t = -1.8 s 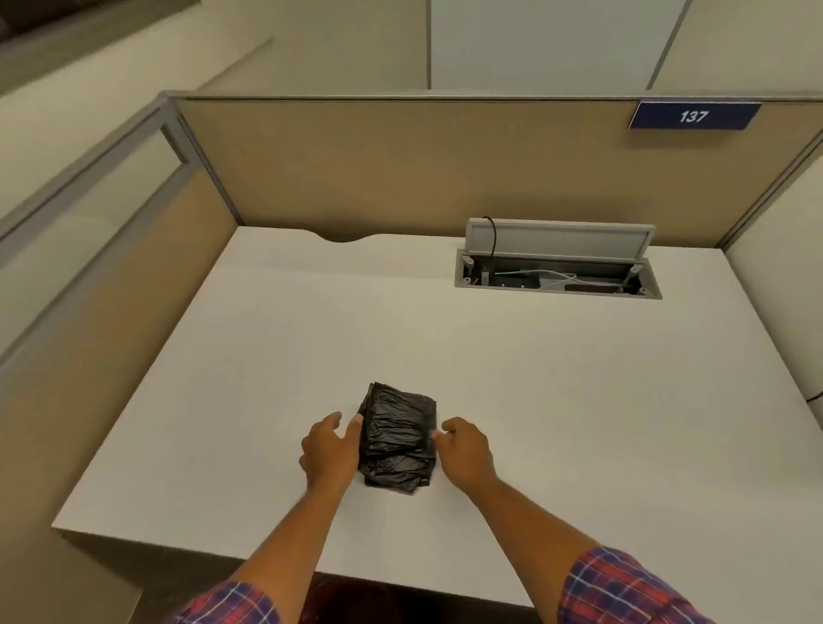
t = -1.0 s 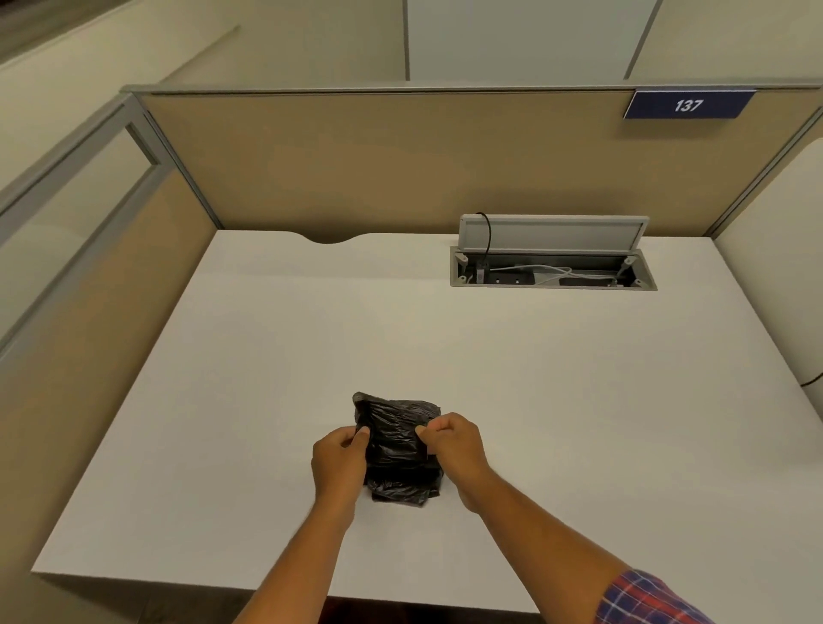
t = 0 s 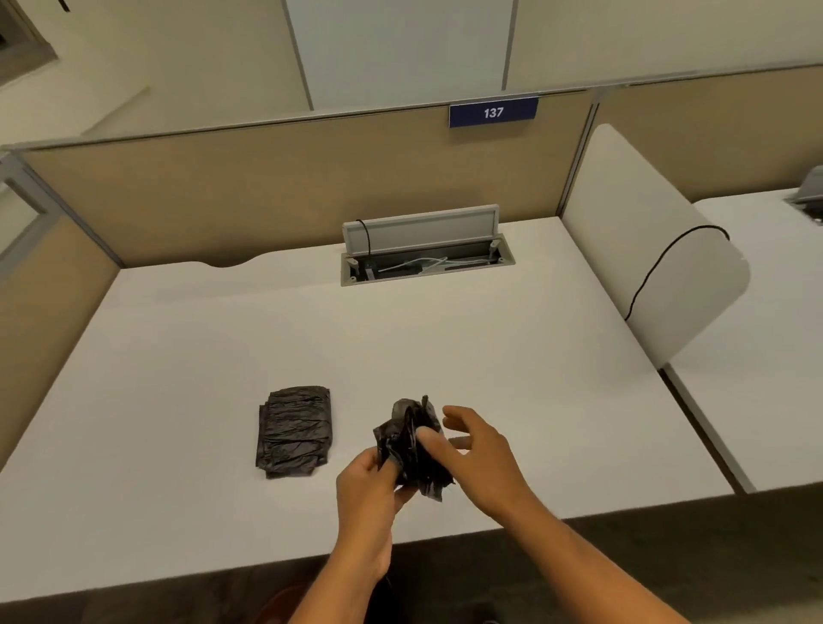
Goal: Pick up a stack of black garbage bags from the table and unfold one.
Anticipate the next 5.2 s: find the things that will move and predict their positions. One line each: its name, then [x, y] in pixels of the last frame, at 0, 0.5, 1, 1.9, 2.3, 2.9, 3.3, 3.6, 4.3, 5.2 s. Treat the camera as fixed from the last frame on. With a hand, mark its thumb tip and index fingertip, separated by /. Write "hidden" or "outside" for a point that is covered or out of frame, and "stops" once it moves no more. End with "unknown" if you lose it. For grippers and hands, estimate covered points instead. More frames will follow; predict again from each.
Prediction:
black garbage bag: [411, 448] [488, 486] [496, 495] [418, 546] [426, 591] [456, 566] [456, 565] [457, 620] [454, 595] outside
left hand: [402, 450]/[412, 447] [429, 488]/[423, 482] [490, 481]/[479, 465] [380, 457]/[389, 466] [423, 482]/[414, 478] [345, 529]/[375, 511] [366, 512]/[396, 493] [409, 513]/[428, 503] [322, 513]/[350, 505] [220, 541]/[244, 526]
right hand: [426, 429]/[438, 406] [548, 463]/[529, 462] [498, 471]/[485, 472] [467, 524]/[482, 473] [424, 489]/[424, 489] [526, 474]/[515, 481] [497, 514]/[515, 454] [441, 508]/[433, 494] [546, 474]/[525, 463] [476, 527]/[454, 488]

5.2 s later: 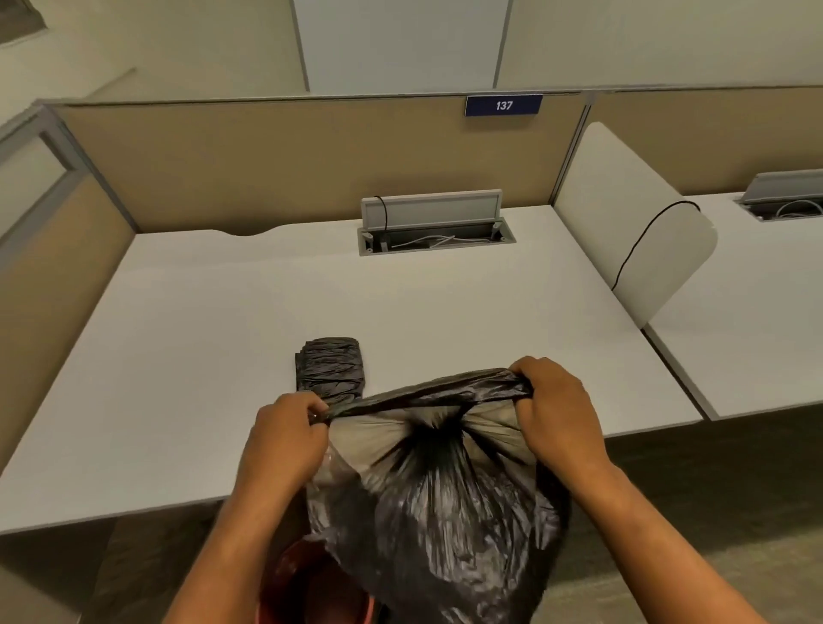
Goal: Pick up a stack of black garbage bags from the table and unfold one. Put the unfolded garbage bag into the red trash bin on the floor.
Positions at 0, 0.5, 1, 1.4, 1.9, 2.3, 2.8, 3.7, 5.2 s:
black garbage bag: [440, 495] [485, 396] outside outside outside outside [306, 615] [315, 588] [322, 603]
left hand: [315, 422]/[334, 411] [361, 410]/[370, 383] [322, 608]/[342, 609] outside outside outside [252, 588]/[257, 602] [258, 585]/[260, 596] outside
right hand: [530, 400]/[509, 375] [593, 424]/[580, 394] [602, 611]/[593, 598] outside/[506, 620] outside [375, 615]/[369, 610] [365, 539]/[358, 548] [361, 544]/[361, 554] [383, 597]/[371, 597]

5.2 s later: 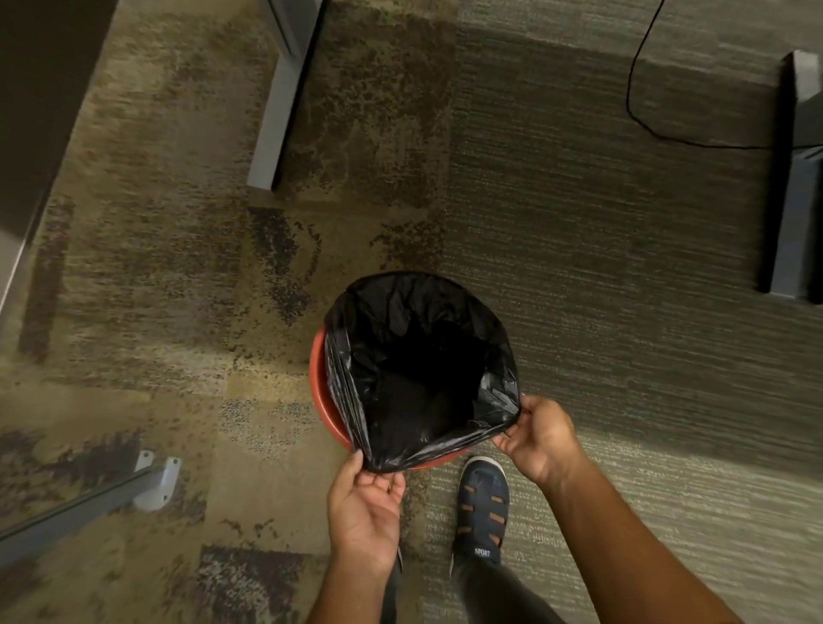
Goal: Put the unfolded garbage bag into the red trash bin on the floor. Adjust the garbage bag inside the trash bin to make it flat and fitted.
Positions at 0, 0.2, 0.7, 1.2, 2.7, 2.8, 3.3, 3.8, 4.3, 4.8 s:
black garbage bag: [418, 371] [419, 373] [419, 371] [408, 371] [410, 387] [409, 386] [410, 390] [403, 389] [409, 386] [422, 383]
red round trash bin: [411, 373] [411, 373] [411, 373] [390, 367] [399, 388] [399, 387] [407, 392] [407, 390] [416, 387] [406, 387]
left hand: [366, 451]/[376, 447] [387, 453]/[387, 445] [363, 470]/[358, 460] [328, 439]/[331, 430] [304, 375]/[322, 380] [296, 386]/[322, 395] [313, 402]/[326, 397] [314, 423]/[304, 414] [325, 425]/[321, 406] [396, 411]/[407, 388]
right hand: [515, 398]/[493, 391] [502, 392]/[493, 389] [482, 413]/[482, 401] [480, 343]/[484, 338] [378, 278]/[386, 290] [389, 270]/[399, 289] [437, 300]/[430, 311] [375, 345]/[376, 346] [361, 362]/[363, 378] [404, 332]/[401, 361]

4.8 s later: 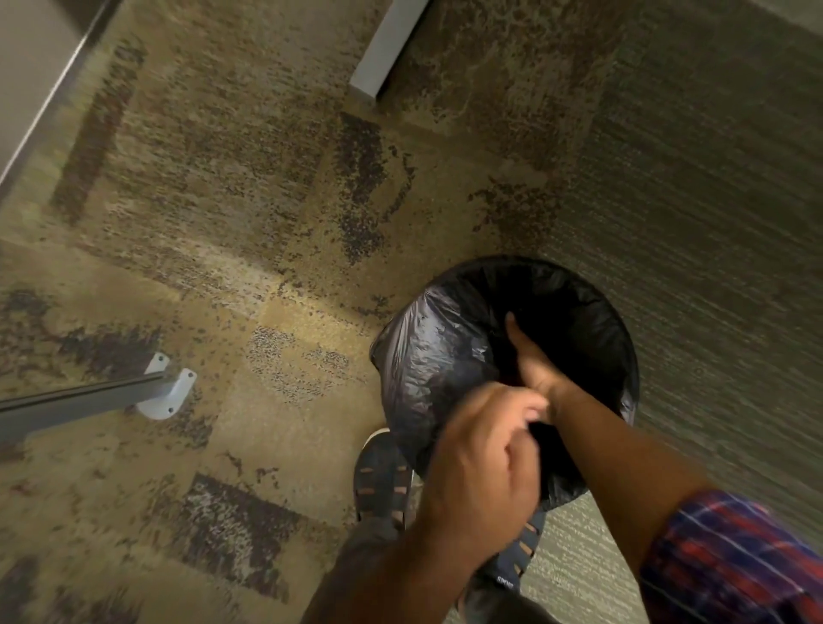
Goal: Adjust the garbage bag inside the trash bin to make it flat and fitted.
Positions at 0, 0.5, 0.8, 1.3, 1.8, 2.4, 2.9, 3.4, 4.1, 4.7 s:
black garbage bag: [507, 380] [505, 385] [504, 389] [504, 382] [520, 386] [508, 382] [503, 383] [504, 385] [465, 374] [285, 276]
red round trash bin: [509, 383] [509, 383] [509, 383] [509, 383] [509, 383] [509, 383] [509, 383] [503, 388] [465, 377] [289, 279]
left hand: [512, 419]/[533, 393] [473, 321]/[472, 324] [486, 367]/[477, 341] [463, 368]/[470, 339] [421, 292]/[427, 314] [421, 283]/[424, 297] [407, 286]/[418, 306] [382, 406]/[376, 390] [342, 415]/[333, 390] [190, 341]/[193, 330]
right hand: [506, 313]/[482, 345] [519, 309]/[478, 336] [513, 310]/[479, 340] [452, 417]/[456, 394] [468, 383]/[470, 384] [459, 349]/[459, 326] [439, 389]/[443, 372] [609, 368]/[629, 344] [567, 356]/[574, 335] [366, 239]/[384, 219]

